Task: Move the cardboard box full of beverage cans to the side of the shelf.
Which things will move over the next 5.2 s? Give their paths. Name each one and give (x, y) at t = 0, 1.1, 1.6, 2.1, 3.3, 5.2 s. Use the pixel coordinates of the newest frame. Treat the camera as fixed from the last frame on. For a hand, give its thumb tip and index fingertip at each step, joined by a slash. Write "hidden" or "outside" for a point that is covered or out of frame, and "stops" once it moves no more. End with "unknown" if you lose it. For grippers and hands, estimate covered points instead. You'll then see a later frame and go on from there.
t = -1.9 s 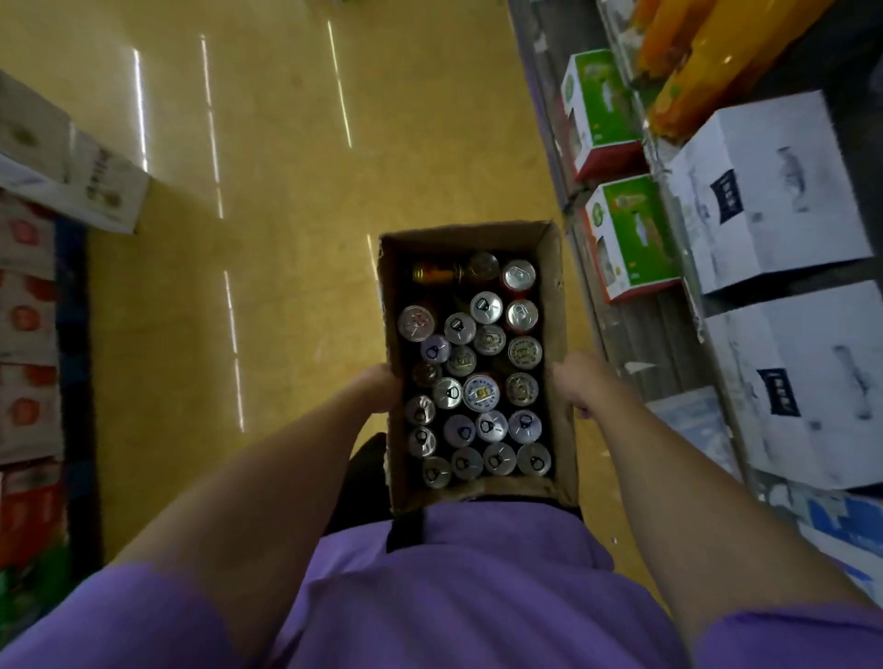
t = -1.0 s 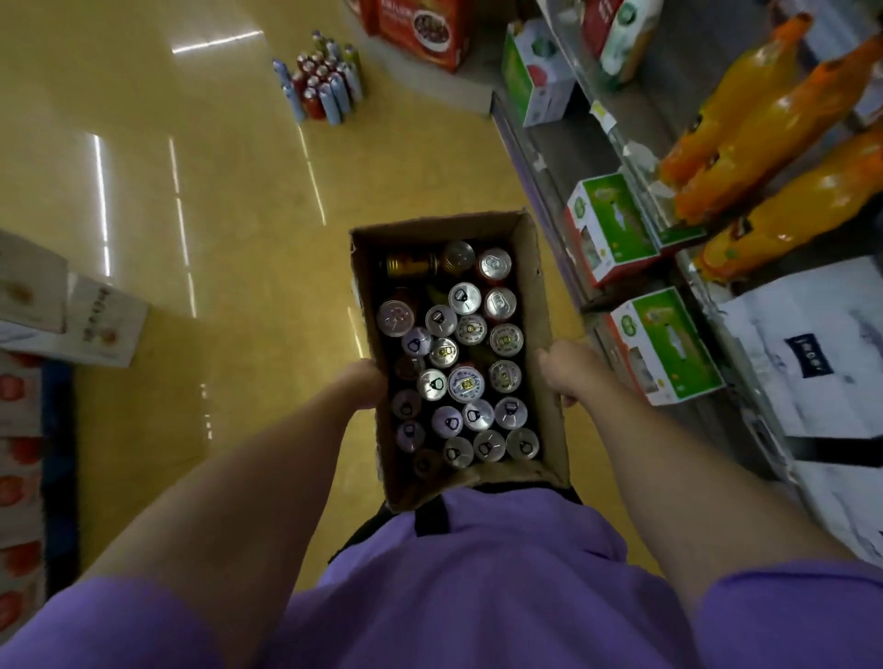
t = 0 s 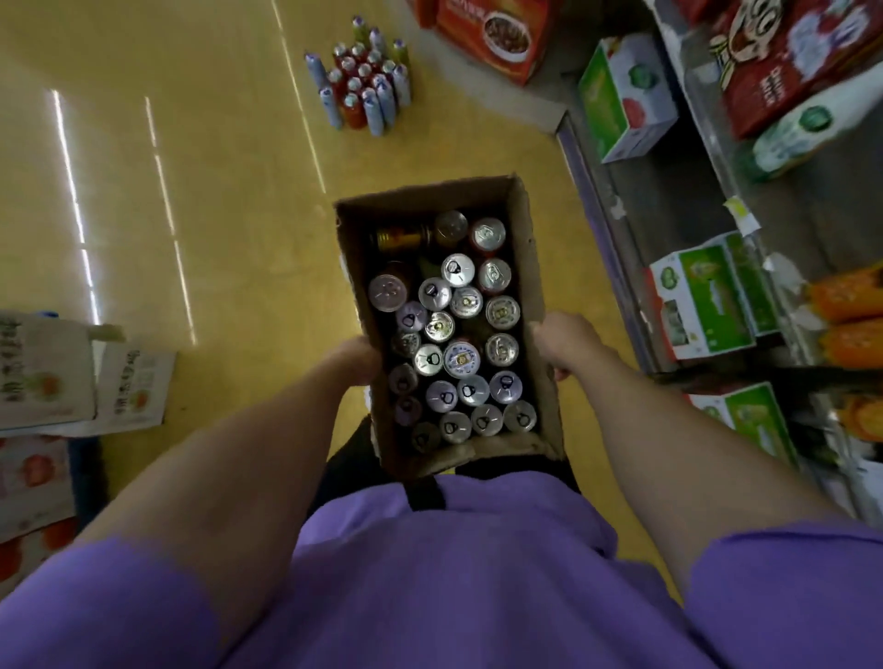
cardboard box of cans: (450, 326) (302, 111) (274, 81) outside outside outside
left hand: (379, 353)/(376, 351) (231, 124)/(232, 137) unknown
right hand: (543, 331)/(546, 350) (387, 106)/(389, 127) (339, 53)/(347, 78) outside outside outside

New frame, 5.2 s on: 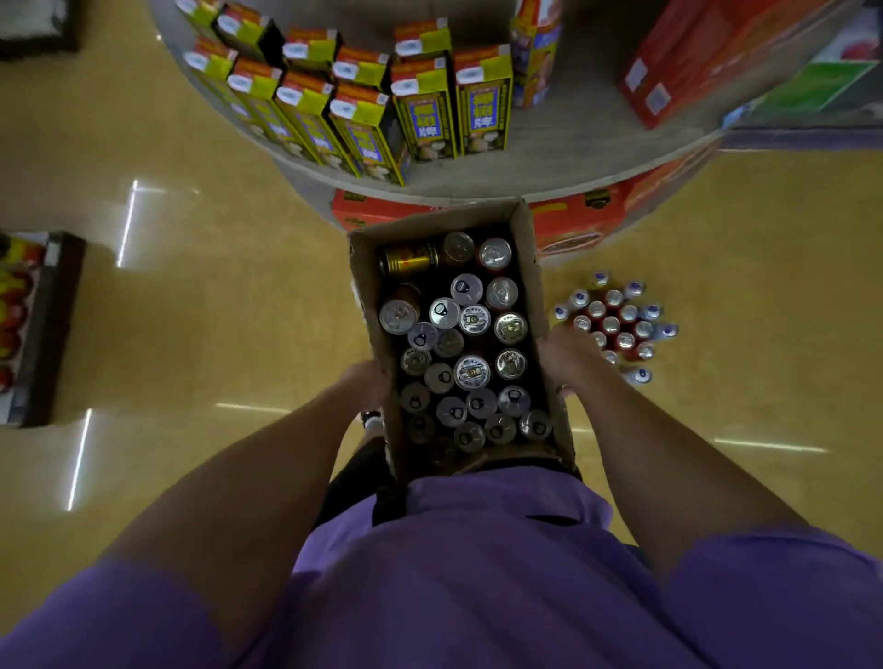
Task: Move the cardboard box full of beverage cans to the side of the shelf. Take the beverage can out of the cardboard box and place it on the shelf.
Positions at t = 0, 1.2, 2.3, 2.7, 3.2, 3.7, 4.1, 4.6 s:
cardboard box of cans: (459, 342) (387, 330) (459, 340) stops
short red can with cartoon face: (472, 372) (472, 372) (472, 372) (472, 372) (472, 372) (472, 372) (459, 371) (450, 312)
right hand: (545, 345)/(548, 354) (463, 344)/(466, 356) (502, 363)/(505, 367) (501, 363)/(506, 369) (470, 371)/(475, 374) (467, 378)/(474, 359) (465, 367)/(463, 357) (459, 316)/(454, 312)

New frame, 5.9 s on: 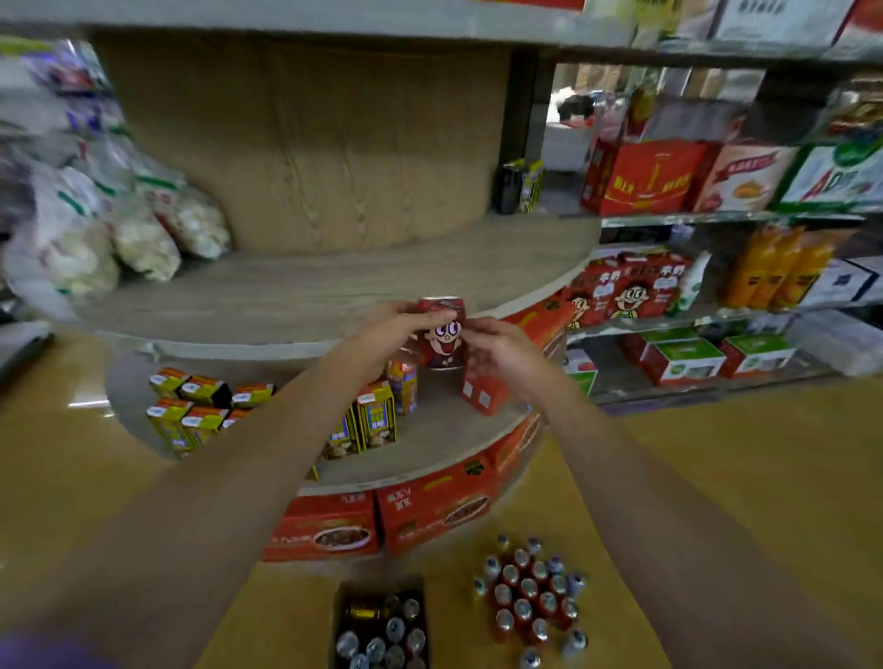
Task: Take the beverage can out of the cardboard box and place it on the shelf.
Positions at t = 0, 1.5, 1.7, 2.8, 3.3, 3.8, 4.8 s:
short red can with cartoon face: (441, 334) (259, 293) (192, 287) (238, 246) stops
left hand: (456, 320)/(449, 323) (245, 267)/(252, 265) (184, 268)/(186, 262) (233, 237)/(227, 238) (233, 226)/(220, 229) (225, 253)/(230, 262) (406, 526)/(397, 527)
right hand: (458, 335)/(456, 330) (238, 327)/(278, 292) (176, 326)/(214, 287) (235, 262)/(259, 246) (233, 255)/(259, 243) (252, 274)/(265, 275) (422, 556)/(430, 558)

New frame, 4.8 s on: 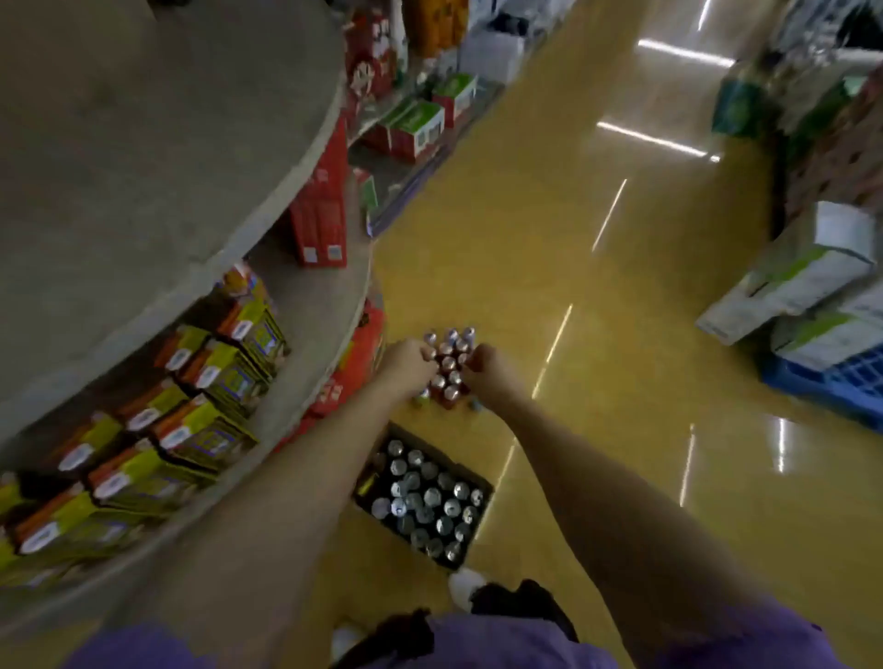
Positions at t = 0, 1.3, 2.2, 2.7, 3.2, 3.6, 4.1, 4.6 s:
tall black, yellow and pink can: (444, 526) (444, 526) (453, 517) (433, 479) (399, 412) (372, 338) (274, 276) outside
left hand: (431, 366)/(430, 372) (448, 507)/(448, 505) (439, 524)/(436, 517) (440, 484)/(419, 475) (411, 408)/(394, 402) (378, 320)/(368, 323) (265, 248)/(270, 262) outside
right hand: (461, 372)/(467, 368) (470, 487)/(466, 485) (442, 502)/(448, 504) (427, 457)/(436, 464) (389, 378)/(405, 389) (347, 288)/(371, 308) (222, 228)/(251, 252) outside

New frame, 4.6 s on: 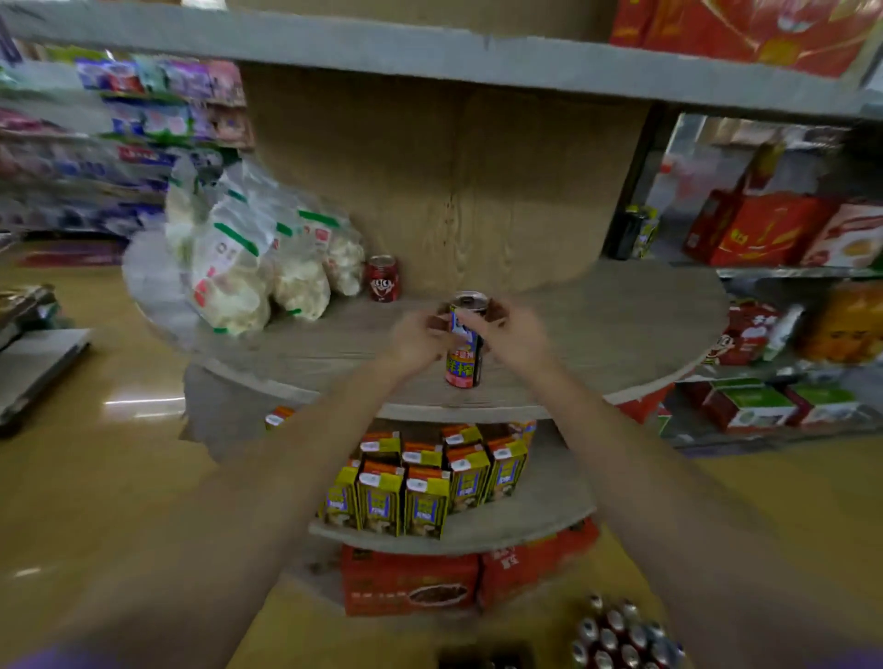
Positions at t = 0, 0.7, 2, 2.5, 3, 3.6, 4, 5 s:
tall black, yellow and pink can: (466, 339) (417, 334) (415, 278) (418, 278) (417, 281) (417, 281) (417, 281) hidden
left hand: (465, 343)/(463, 327) (414, 308)/(414, 307) (416, 244)/(409, 245) (418, 241)/(407, 246) (437, 307)/(428, 308) (545, 508)/(535, 512) outside outside
right hand: (458, 311)/(473, 323) (402, 342)/(428, 323) (411, 292)/(427, 283) (407, 291)/(423, 282) (458, 320)/(458, 327) (563, 535)/(562, 537) outside outside

